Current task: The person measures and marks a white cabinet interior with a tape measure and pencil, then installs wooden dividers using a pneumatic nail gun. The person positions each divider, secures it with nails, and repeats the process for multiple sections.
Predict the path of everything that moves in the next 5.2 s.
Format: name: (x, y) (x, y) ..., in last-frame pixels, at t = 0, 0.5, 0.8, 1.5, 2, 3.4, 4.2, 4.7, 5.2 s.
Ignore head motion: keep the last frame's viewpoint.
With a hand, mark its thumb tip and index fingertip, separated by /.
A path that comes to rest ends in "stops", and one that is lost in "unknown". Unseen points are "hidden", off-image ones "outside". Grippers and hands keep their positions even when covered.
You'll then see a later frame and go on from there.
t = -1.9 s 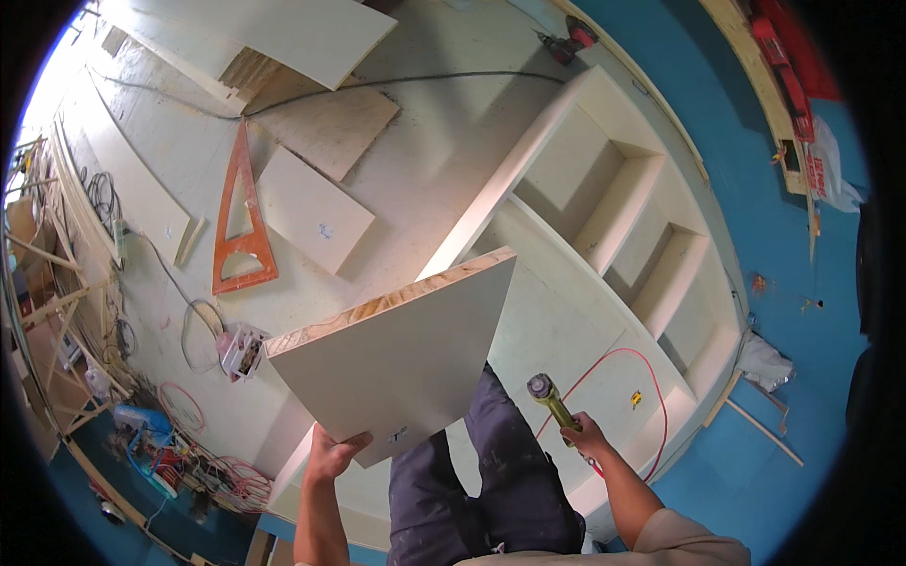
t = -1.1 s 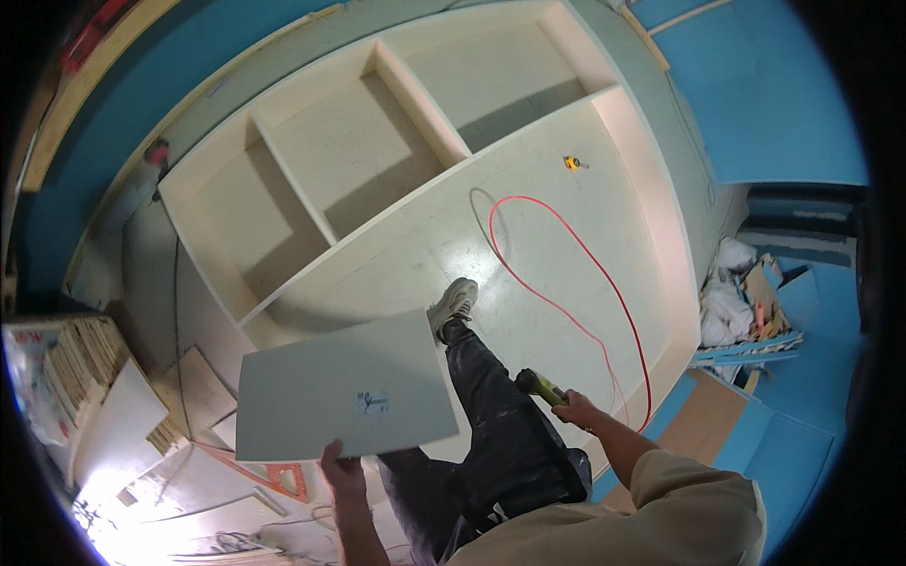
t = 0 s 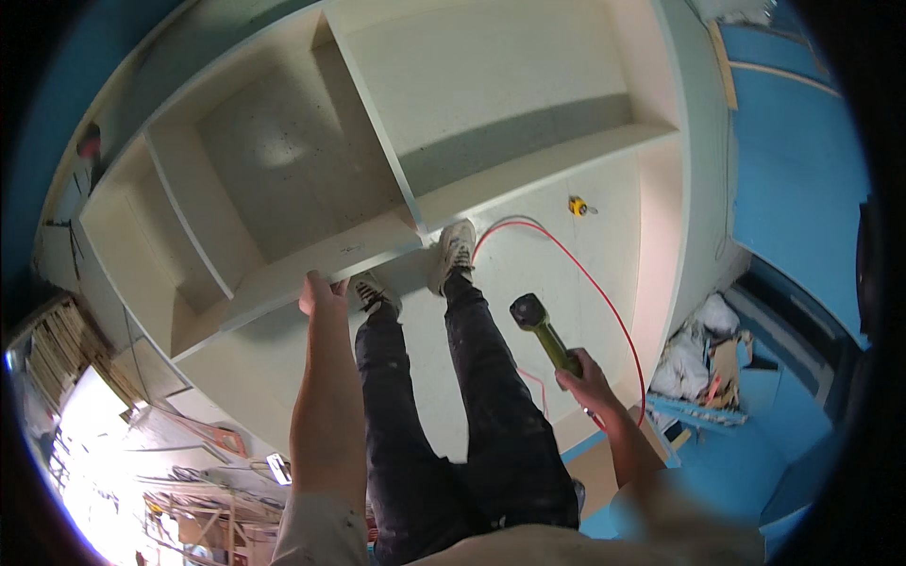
white spacer board with blue mark: (323, 269) (336, 255) (339, 251) (347, 249) (345, 249) (345, 254) (341, 248) (336, 255) (331, 249)
green pneumatic nail gun: (546, 335) (536, 306) (529, 286) (498, 257) (497, 261) (478, 247) (478, 239) (474, 246) (446, 237)
red air hose: (573, 262) (535, 223) (525, 218) (562, 237) (478, 291) (469, 259) (581, 231) (575, 225) (569, 225)
left hand: (310, 264)/(312, 264) (329, 264)/(330, 276) (337, 252)/(326, 247) (343, 277)/(344, 252) (308, 276)/(291, 261) (344, 277)/(343, 251) (331, 273)/(334, 248) (330, 274)/(332, 250) (321, 271)/(325, 247)
right hand: (558, 369)/(565, 358) (556, 341)/(560, 327) (553, 323)/(557, 310) (511, 288)/(520, 274) (499, 279)/(497, 256) (406, 194)/(404, 197) (482, 266)/(489, 257) (477, 269)/(478, 256) (451, 254)/(435, 236)

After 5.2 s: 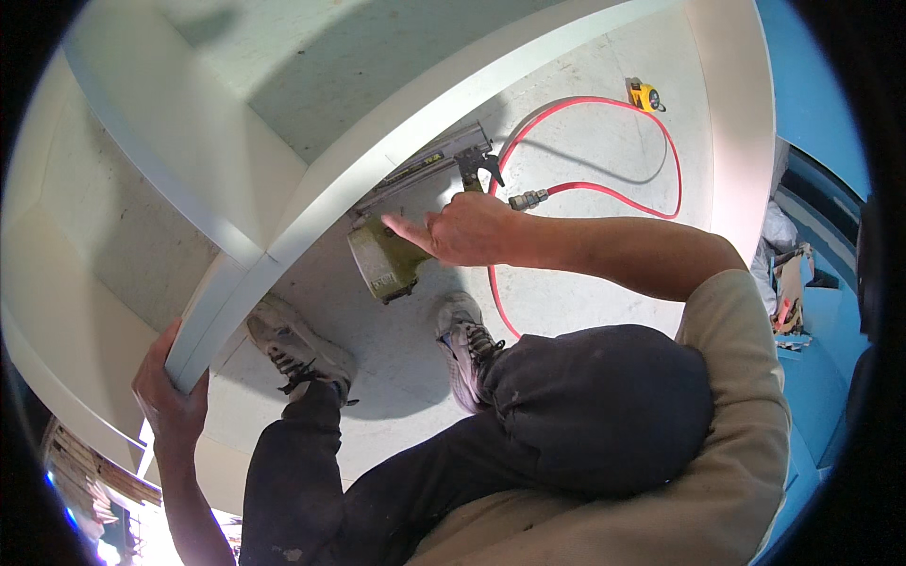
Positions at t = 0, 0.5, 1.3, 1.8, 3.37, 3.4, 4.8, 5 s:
white spacer board with blue mark: (202, 314) (209, 315) (210, 317) (191, 322) hidden hidden (56, 105) hidden
green pneumatic nail gun: (418, 212) (407, 236) (429, 232) (453, 240) stops
left hand: (195, 365)/(174, 327) (208, 367)/(182, 332) (215, 366)/(189, 334) (235, 361)/(200, 337) unknown
right hand: (437, 243)/(392, 218) (427, 226)/(382, 220) (463, 234)/(420, 211) (594, 141)/(585, 121) (387, 127)/(372, 106) (388, 128)/(371, 107) (407, 120)/(390, 108) (411, 123)/(395, 111)

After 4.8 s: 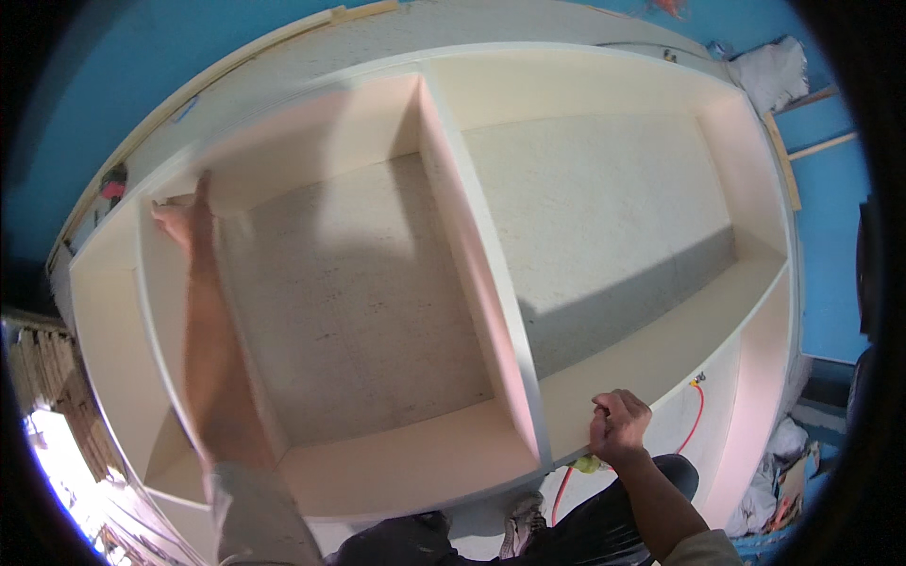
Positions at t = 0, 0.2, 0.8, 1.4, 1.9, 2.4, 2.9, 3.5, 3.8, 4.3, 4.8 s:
white spacer board with blue mark: (290, 153) (293, 139) (288, 184) (220, 209) (349, 438) (354, 451) (368, 483) (353, 486) (371, 481) (381, 475) (373, 481)
white divider panel: (177, 340) (177, 340) (177, 340) (177, 340) (177, 340) (177, 340) (177, 340) (201, 361) (233, 353) (226, 337) (204, 346)
left hand: (208, 178)/(160, 196) (286, 161)/(252, 111) (298, 198)/(278, 169) (167, 290)/(142, 262) (356, 445)/(328, 441) (359, 455)/(350, 447) (425, 484)/(400, 473) (249, 450)/(244, 439) (250, 453)/(247, 444) (247, 443)/(243, 441) (248, 438)/(242, 439)
right hand: (603, 410)/(601, 405) (604, 411)/(602, 406) (598, 410)/(596, 405) (584, 403)/(588, 395) (594, 384)/(593, 379) (605, 383)/(600, 379) (606, 381)/(604, 377) (404, 497)/(398, 468) (398, 496)/(396, 468) (396, 493)/(399, 465) (404, 489)/(402, 460)

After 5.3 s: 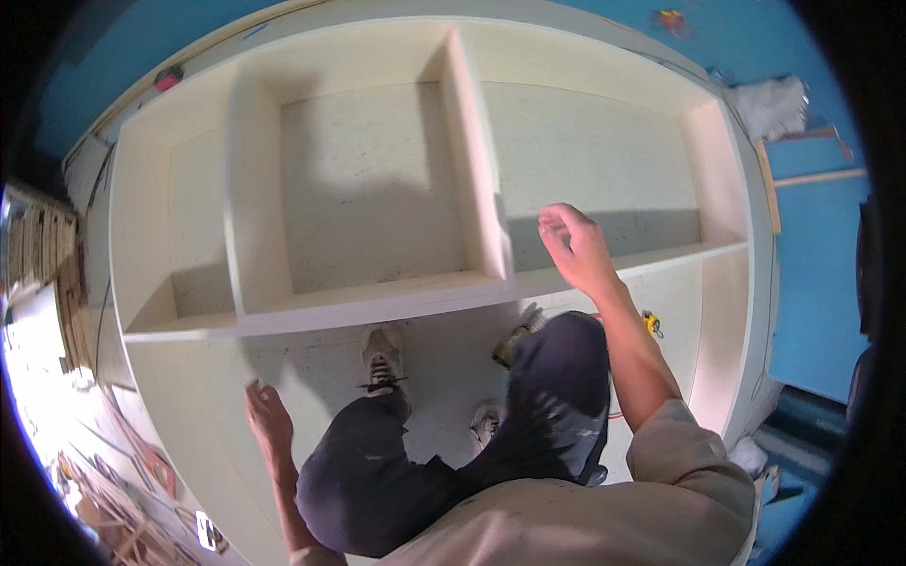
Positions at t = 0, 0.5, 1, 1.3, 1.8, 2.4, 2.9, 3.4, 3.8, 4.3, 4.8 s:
white spacer board with blue mark: (375, 297) (381, 293) (378, 292) (373, 289) (374, 284) (372, 288) (372, 287) (371, 288) (365, 284) stops
left hand: (268, 387)/(259, 380) (265, 542)/(255, 534) (371, 451)/(354, 428) (415, 443)/(411, 432) (443, 475)/(440, 460) (455, 475)/(454, 458) (457, 470)/(456, 453) (458, 467)/(455, 451) stops
right hand: (538, 233)/(539, 219) (401, 290)/(408, 276) (404, 283)/(416, 275) (417, 271)/(435, 273) (419, 256)/(439, 263) (423, 258)/(435, 260) (426, 257)/(436, 257) (425, 255)/(436, 256) (429, 252)/(440, 254) stops

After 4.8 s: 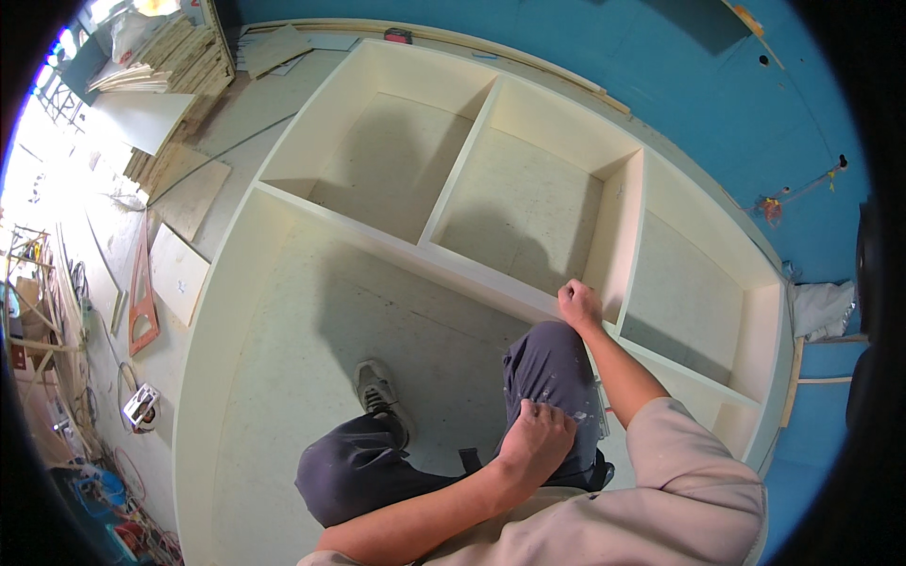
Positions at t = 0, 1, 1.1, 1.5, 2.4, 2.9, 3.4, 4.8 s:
white spacer board with blue mark: (510, 283) (509, 290) (511, 289) (510, 289) (514, 292) (538, 298) (520, 296) (539, 299)
green pneumatic nail gun: (603, 413) (603, 413) (603, 413) (603, 413) (603, 413) (615, 420) (575, 422) (459, 335)
red air hose: hidden hidden hidden hidden (702, 448) (704, 482) (675, 459) (592, 341)
white divider panel: (460, 158) (460, 158) (460, 158) (460, 158) (460, 158) (460, 158) (460, 158) (494, 181)
left hand: (551, 438)/(554, 420) (543, 440)/(551, 422) (542, 440)/(551, 422) (545, 439)/(551, 422) (518, 428)/(531, 407) (509, 320)/(532, 290) (534, 323)/(538, 302) (480, 220)/(468, 224)
right hand: (565, 287)/(567, 293) (558, 290)/(562, 298) (558, 290)/(561, 298) (559, 289)/(562, 296) (532, 291)/(540, 291) (588, 417)/(589, 414) (546, 441)/(560, 433) (447, 369)/(454, 334)

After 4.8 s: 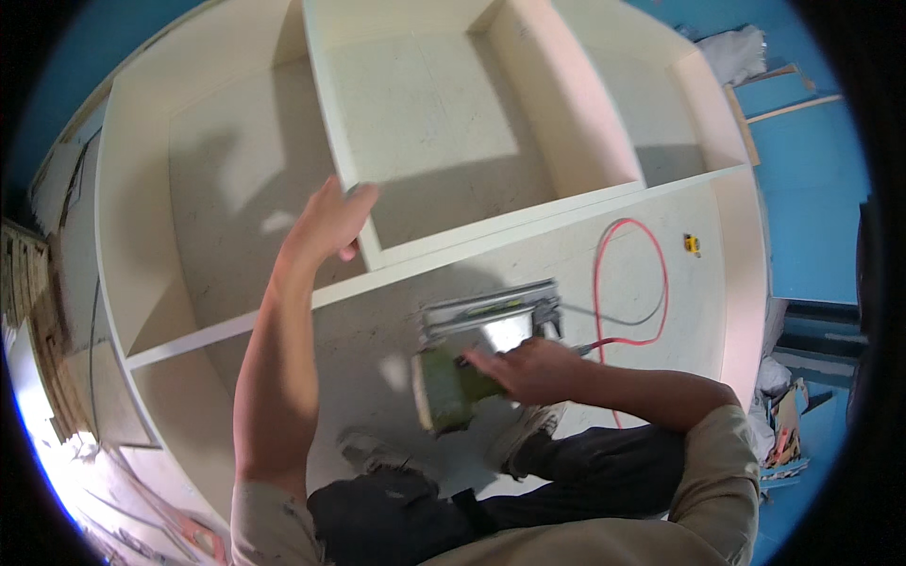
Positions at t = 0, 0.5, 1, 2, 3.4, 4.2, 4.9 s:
green pneumatic nail gun: (481, 354) (457, 343) (456, 343) (455, 342) (451, 357) (426, 353) (430, 353)
red air hose: (654, 243) (747, 268) (708, 273) (700, 283) (619, 266) (595, 253) (597, 254)
white divider panel: (333, 127) (320, 102) (318, 119) (326, 129) (359, 164) (363, 189) (364, 190)
left hand: (364, 193)/(353, 208) (342, 191)/(329, 199) (351, 193)/(325, 194) (356, 198)/(334, 196) (382, 142)/(361, 142) (373, 146)/(364, 154) (377, 144)/(367, 150)
right hand: (495, 384)/(468, 348) (466, 377)/(437, 355) (469, 370)/(438, 352) (475, 361)/(444, 336) (466, 357)/(435, 337) (438, 324)/(429, 313) (440, 321)/(432, 310)

